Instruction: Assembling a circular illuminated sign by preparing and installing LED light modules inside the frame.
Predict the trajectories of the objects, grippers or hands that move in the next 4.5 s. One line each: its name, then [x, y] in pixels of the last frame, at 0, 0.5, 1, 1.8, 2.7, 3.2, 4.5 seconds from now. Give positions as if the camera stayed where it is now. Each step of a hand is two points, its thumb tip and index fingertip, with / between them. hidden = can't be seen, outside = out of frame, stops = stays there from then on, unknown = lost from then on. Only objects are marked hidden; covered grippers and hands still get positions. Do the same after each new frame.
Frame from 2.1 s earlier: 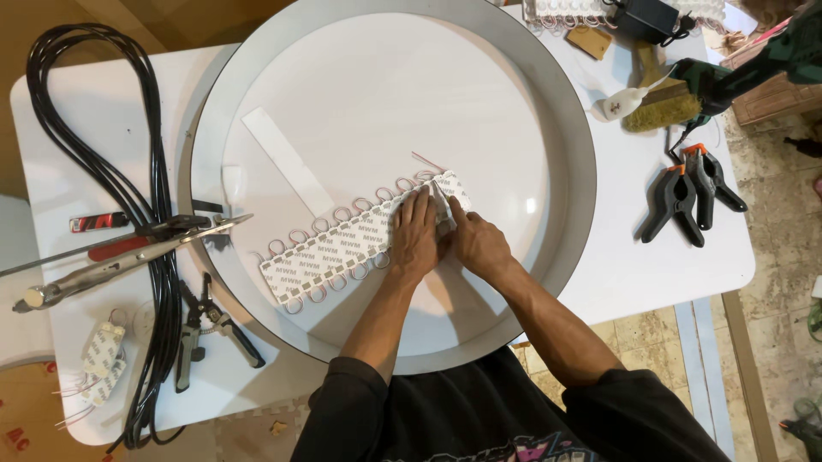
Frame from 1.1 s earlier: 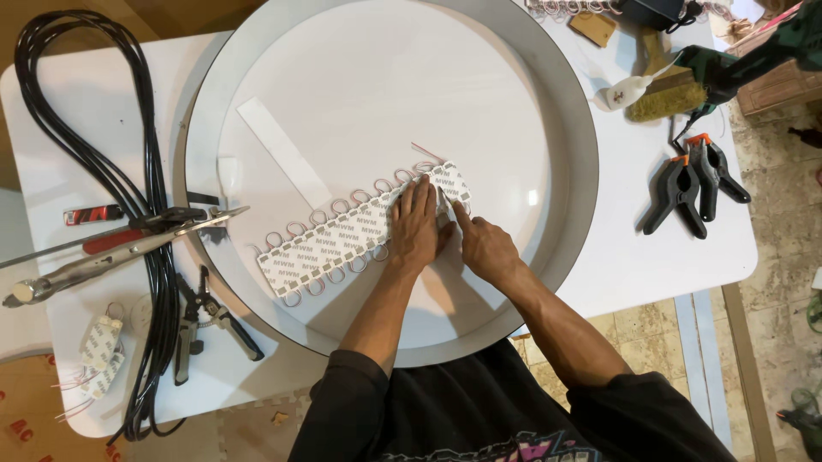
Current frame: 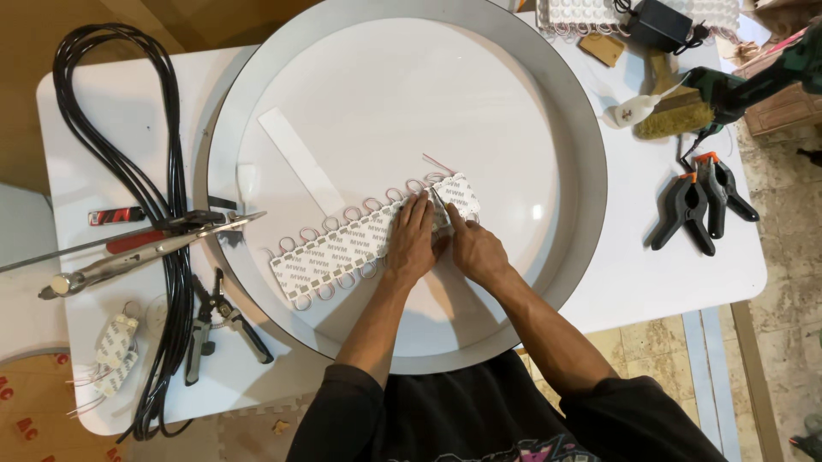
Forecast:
white LED module strip: [372, 237] [366, 223] [365, 222] [379, 209] [379, 200] [377, 202] [371, 206]
yellow utility knife: [444, 205] [437, 190] [438, 197] [453, 185] [457, 185] [455, 170] [440, 179]
left hand: [449, 240]/[429, 204] [435, 223]/[421, 186] [413, 210]/[420, 183] [431, 196]/[437, 172] [438, 188]/[439, 167] [458, 207]/[438, 167] [436, 202]/[422, 173]
right hand: [460, 236]/[450, 208] [454, 216]/[441, 187] [458, 223]/[443, 197] [472, 210]/[460, 187] [474, 212]/[464, 188] [471, 203]/[463, 174] [455, 204]/[444, 179]

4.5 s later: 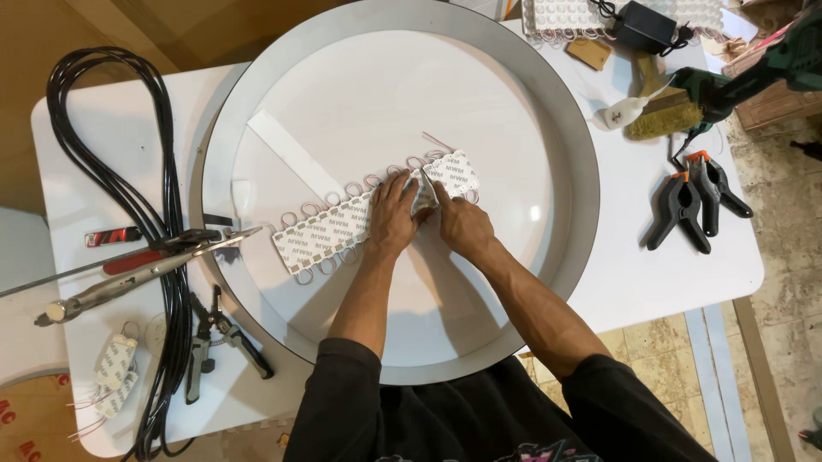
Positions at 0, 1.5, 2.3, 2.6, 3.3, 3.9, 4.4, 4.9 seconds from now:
left hand: [430, 210]/[416, 181] [431, 207]/[415, 180] [433, 208]/[411, 182] [431, 212]/[412, 182] [406, 209]/[410, 182] [401, 206]/[410, 179] [434, 211]/[408, 182] [434, 209]/[409, 181]
right hand: [448, 211]/[437, 186] [458, 234]/[447, 205] [446, 225]/[438, 198] [442, 218]/[434, 191] [437, 219]/[428, 194] [440, 217]/[428, 192] [450, 231]/[436, 208] [451, 231]/[437, 209]

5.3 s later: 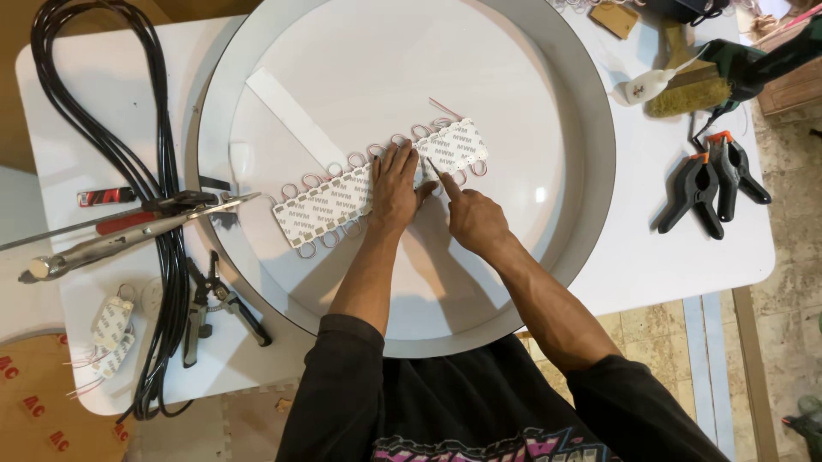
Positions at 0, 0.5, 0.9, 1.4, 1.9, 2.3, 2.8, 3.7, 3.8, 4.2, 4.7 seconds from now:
white LED module strip: [369, 186] [362, 189] [361, 191] [362, 192] [362, 191] [361, 193] [361, 193] [407, 166] stops
yellow utility knife: [438, 175] [422, 166] [416, 167] [415, 169] [417, 167] [421, 175] [424, 182] [417, 161] stops
left hand: [439, 182]/[415, 152] [425, 190]/[404, 154] [426, 192]/[404, 154] [424, 193]/[406, 155] [425, 192]/[402, 152] [422, 191]/[403, 153] [421, 191]/[404, 154] [423, 189]/[397, 152] stops
right hand: [456, 205]/[445, 180] [436, 189]/[427, 163] [432, 195]/[422, 167] [432, 197]/[422, 167] [434, 194]/[421, 167] [443, 204]/[429, 179] [443, 208]/[431, 185] [435, 187]/[422, 160] [431, 186]/[419, 161] [432, 189]/[419, 166] [433, 190]/[421, 168]

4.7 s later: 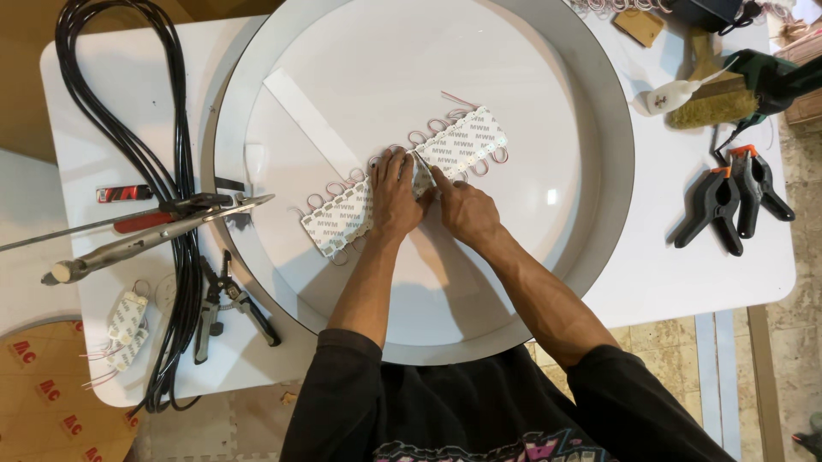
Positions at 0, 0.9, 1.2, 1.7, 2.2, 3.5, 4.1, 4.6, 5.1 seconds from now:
yellow utility knife: [428, 168] [432, 171] [436, 180] [440, 185] [440, 181] [418, 185] [437, 187] [439, 164] [439, 164]
right hand: [446, 196]/[435, 173] [448, 195]/[435, 174] [458, 207]/[442, 186] [461, 212]/[445, 191] [461, 210]/[448, 184] [446, 211]/[430, 188] [462, 218]/[451, 189] [464, 193]/[451, 167] [463, 190]/[450, 169]

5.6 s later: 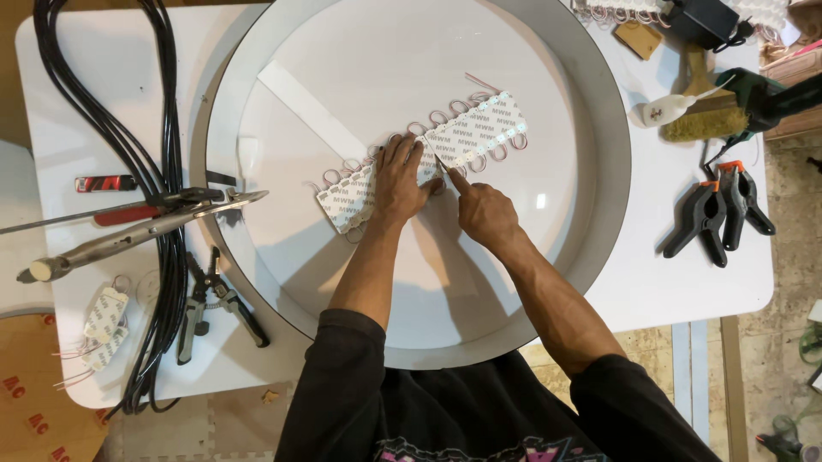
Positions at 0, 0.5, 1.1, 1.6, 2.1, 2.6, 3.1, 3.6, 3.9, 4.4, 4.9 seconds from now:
white LED module strip: [426, 160] [423, 160] [432, 152] [428, 137] [432, 142] [431, 145] [425, 160] [426, 159] [427, 158] [428, 154] [437, 141]
yellow utility knife: [446, 169] [465, 208] [473, 239] stops
left hand: [440, 183]/[420, 143] [415, 184]/[396, 156] [368, 204]/[352, 201] [415, 136]/[381, 135] [422, 168]/[387, 140] [416, 171]/[404, 146] [398, 169]/[384, 163] [406, 163]/[391, 160] [408, 167]/[391, 163] [404, 165]/[382, 161] [423, 187]/[430, 175]
right hand: [466, 197]/[453, 176] [469, 226]/[472, 216] [480, 144]/[535, 101] [482, 160]/[491, 144] [468, 153]/[481, 141] [476, 151]/[478, 137] [477, 162]/[479, 143] [449, 199]/[471, 155] [436, 214]/[449, 164] [425, 202]/[432, 198] [436, 185]/[439, 186]

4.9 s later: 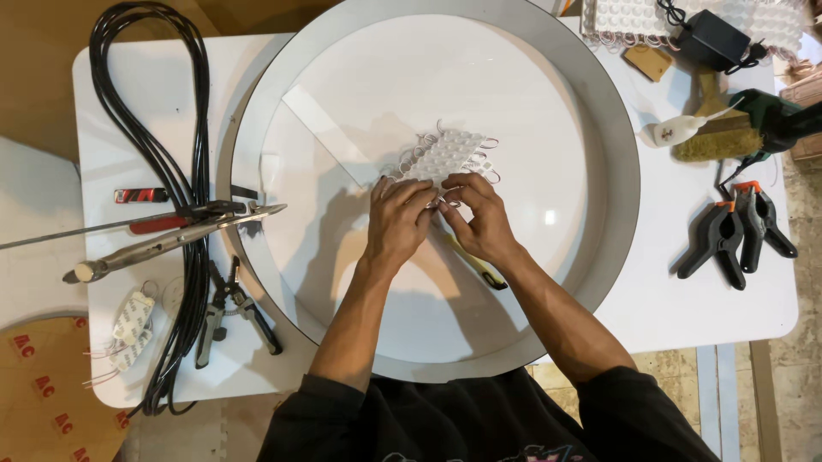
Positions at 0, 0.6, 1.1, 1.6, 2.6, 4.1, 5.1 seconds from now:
white LED module strip: [443, 163] [429, 189] [420, 192] [420, 194] [420, 194] [413, 190] [428, 210]
yellow utility knife: [474, 259] [451, 245] [447, 241] [457, 244] [474, 249] [474, 249] hidden
black and grey wire stripper: [234, 309] [234, 309] [234, 309] [234, 309] [248, 339] [398, 242] [468, 240]
left hand: [431, 206]/[437, 194] [380, 172]/[384, 171] [387, 196]/[373, 185] [377, 240]/[359, 221] [248, 308]/[246, 308] [350, 211]/[341, 205] [400, 210]/[398, 185]
right hand: [441, 204]/[445, 205] [461, 267]/[456, 245] [462, 252]/[453, 240] [428, 250]/[426, 230] [229, 326]/[235, 291] [395, 282]/[399, 280] [478, 276]/[458, 265]

